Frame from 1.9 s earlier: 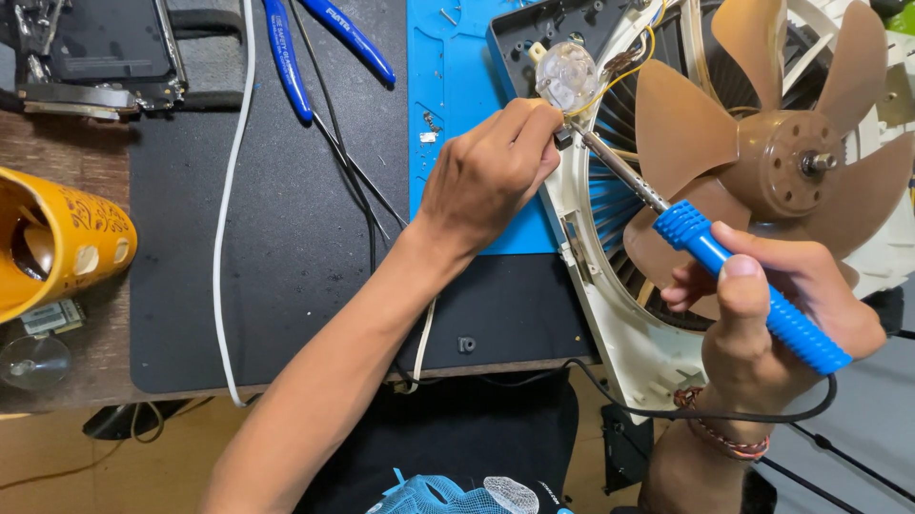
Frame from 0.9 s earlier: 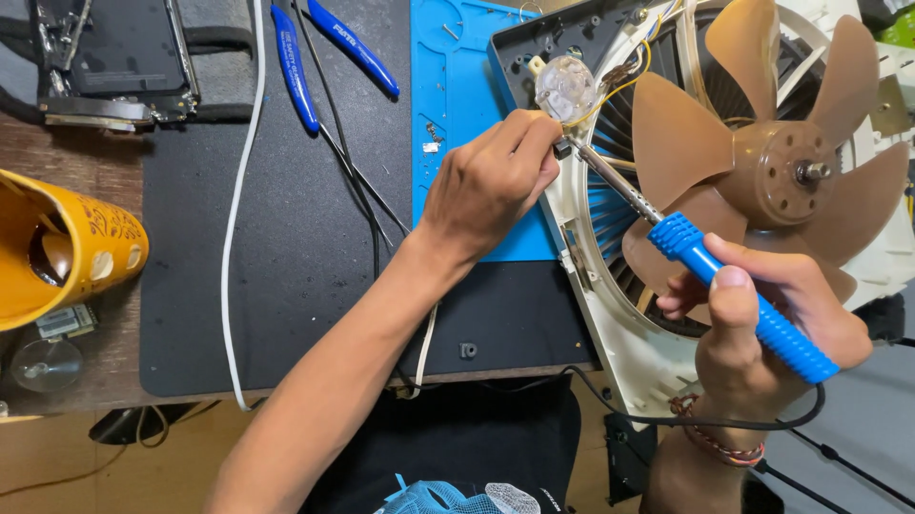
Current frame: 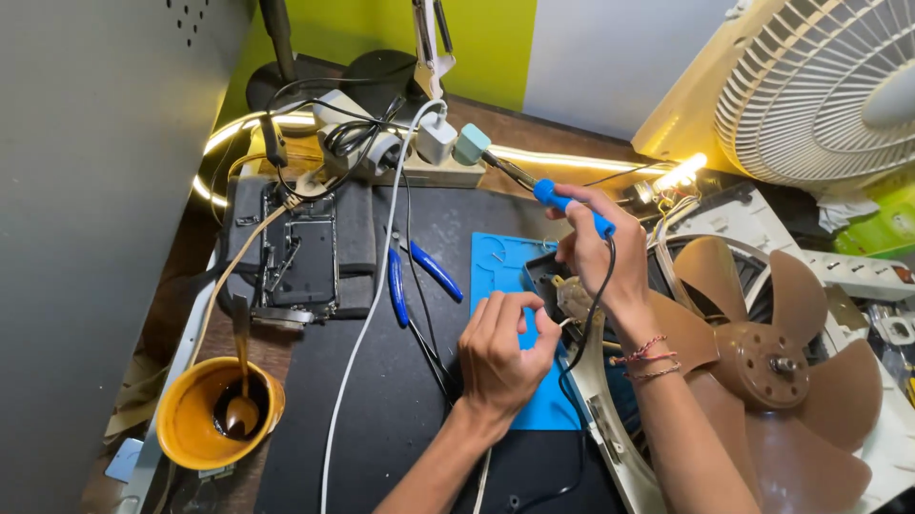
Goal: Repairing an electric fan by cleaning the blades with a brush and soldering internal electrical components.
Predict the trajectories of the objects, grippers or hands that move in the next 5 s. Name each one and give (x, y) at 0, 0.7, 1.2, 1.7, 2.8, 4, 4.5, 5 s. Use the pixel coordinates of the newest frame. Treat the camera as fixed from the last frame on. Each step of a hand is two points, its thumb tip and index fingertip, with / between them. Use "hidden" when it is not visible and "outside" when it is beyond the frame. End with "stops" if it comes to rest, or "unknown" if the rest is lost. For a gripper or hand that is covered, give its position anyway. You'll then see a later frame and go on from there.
blue-handled soldering iron: (549, 194) (567, 160) (558, 161) (559, 162) (519, 217) (521, 219) (538, 225) (533, 225)
left hand: (537, 310)/(538, 310) (537, 320)/(538, 319) (535, 322)/(537, 321) (535, 323)/(537, 322) (523, 347)/(532, 318) (524, 361)/(534, 320) stops
right hand: (573, 204)/(554, 188) (602, 150)/(573, 156) (588, 145)/(563, 156) (593, 145)/(564, 157) (533, 229)/(513, 217) (531, 230)/(514, 218) (554, 237)/(536, 225) (549, 237)/(530, 225)

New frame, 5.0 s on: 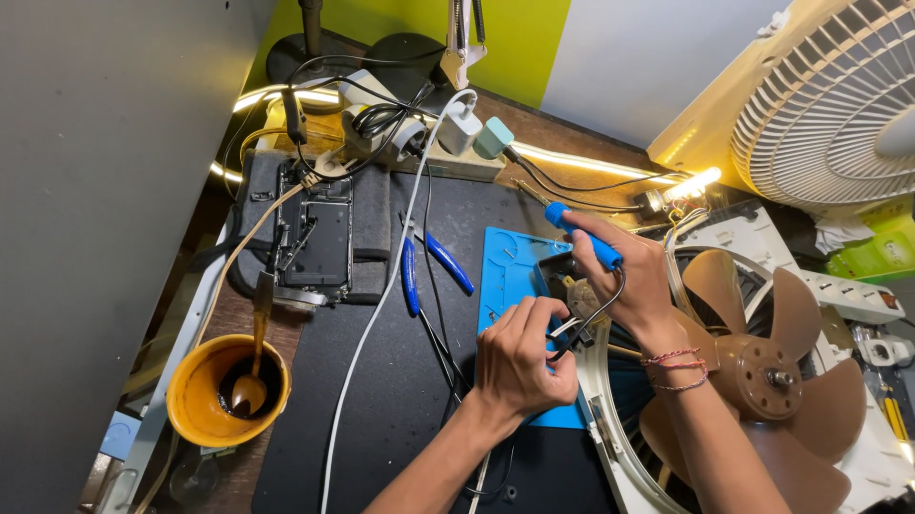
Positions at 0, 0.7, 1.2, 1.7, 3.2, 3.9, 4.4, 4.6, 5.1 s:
blue-handled soldering iron: (563, 220) (568, 229) (647, 271) (726, 358) (710, 388) (710, 396) (700, 495) outside outside
left hand: (550, 356)/(562, 319) (552, 367)/(566, 323) (535, 264)/(562, 258) (493, 199)/(505, 210) (497, 192)/(507, 203) (534, 219)/(520, 224) (585, 363)/(581, 371) (569, 380)/(556, 373) (544, 392)/(536, 386)
right hand: (579, 233)/(560, 220) (584, 244)/(565, 230) (663, 303)/(643, 271) (759, 417)/(741, 368) (741, 451)/(721, 403) (737, 454)/(720, 406) outside/(717, 511) outside outside

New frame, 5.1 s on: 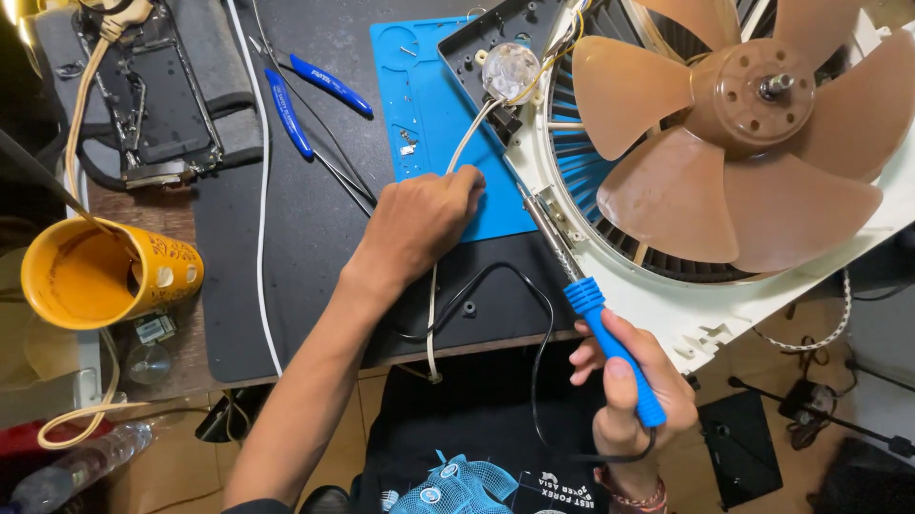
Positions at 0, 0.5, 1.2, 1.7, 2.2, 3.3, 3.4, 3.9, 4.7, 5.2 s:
blue-handled soldering iron: (588, 303) (589, 294) (574, 290) (547, 289) (537, 286) (545, 286) (541, 284) (538, 284) (537, 289) (535, 293)
left hand: (472, 192)/(463, 189) (489, 265)/(473, 251) (474, 130)/(461, 113) (407, 106)/(413, 101) (412, 107)/(421, 107) (414, 114)/(422, 108) stops
right hand: (614, 357)/(606, 315) (613, 345)/(606, 304) (581, 321)/(586, 301) (562, 317)/(567, 300) (547, 315)/(555, 297) (557, 315)/(562, 298) (552, 312)/(558, 295) (549, 314)/(556, 296) (548, 317)/(554, 300) (546, 323)/(551, 307)

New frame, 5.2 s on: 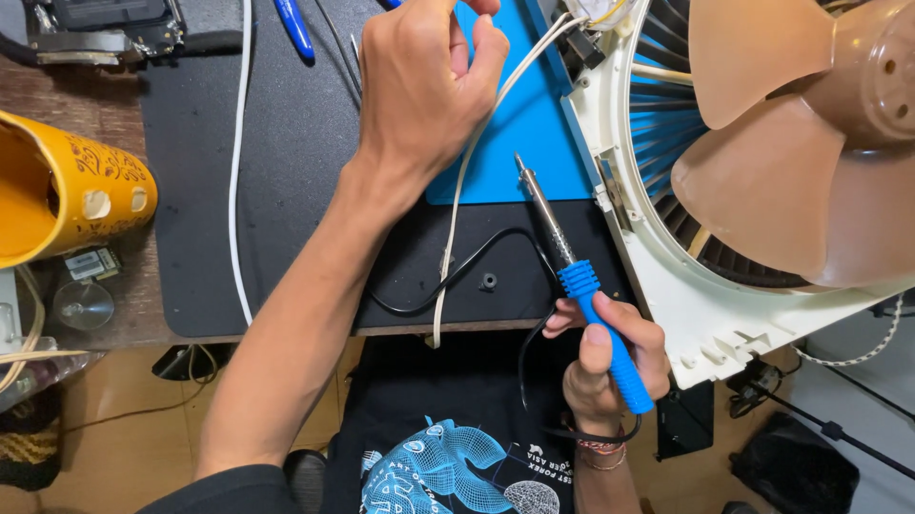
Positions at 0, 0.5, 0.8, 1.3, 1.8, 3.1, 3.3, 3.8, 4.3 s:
blue-handled soldering iron: (582, 284) (582, 286) (574, 285) (578, 287) (580, 287) (579, 287) (579, 287) (580, 287) (599, 293)
right hand: (594, 324)/(597, 303) (594, 326)/(598, 303) (584, 326)/(590, 301) (588, 325)/(595, 303) (592, 327)/(599, 304) (591, 327)/(598, 304) (592, 327)/(597, 304) (595, 329)/(599, 306) (614, 336)/(619, 313)

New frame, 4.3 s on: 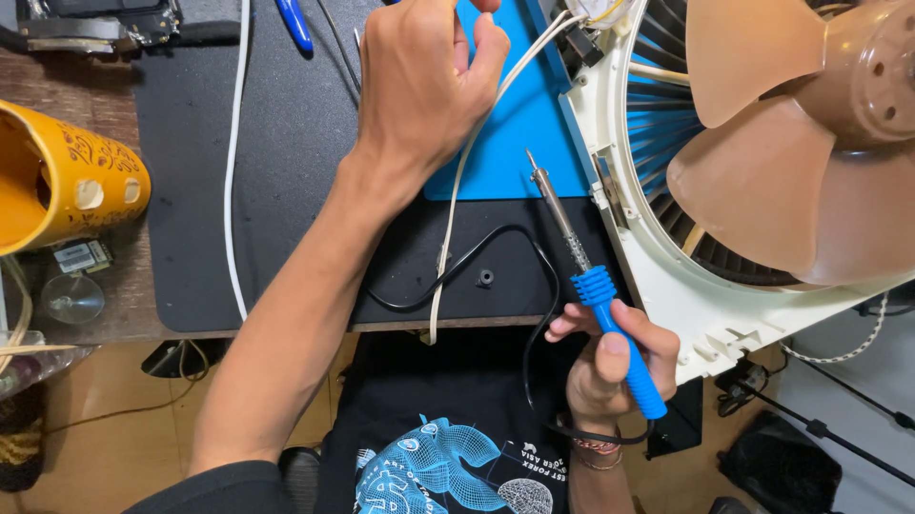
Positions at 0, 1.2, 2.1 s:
blue-handled soldering iron: (596, 288) (721, 249) (720, 205)
left hand: (478, 23)/(486, 19) (527, 39)/(523, 25) (544, 32)/(545, 22)
right hand: (611, 330)/(616, 308) (773, 304)/(748, 265) (773, 253)/(747, 222)

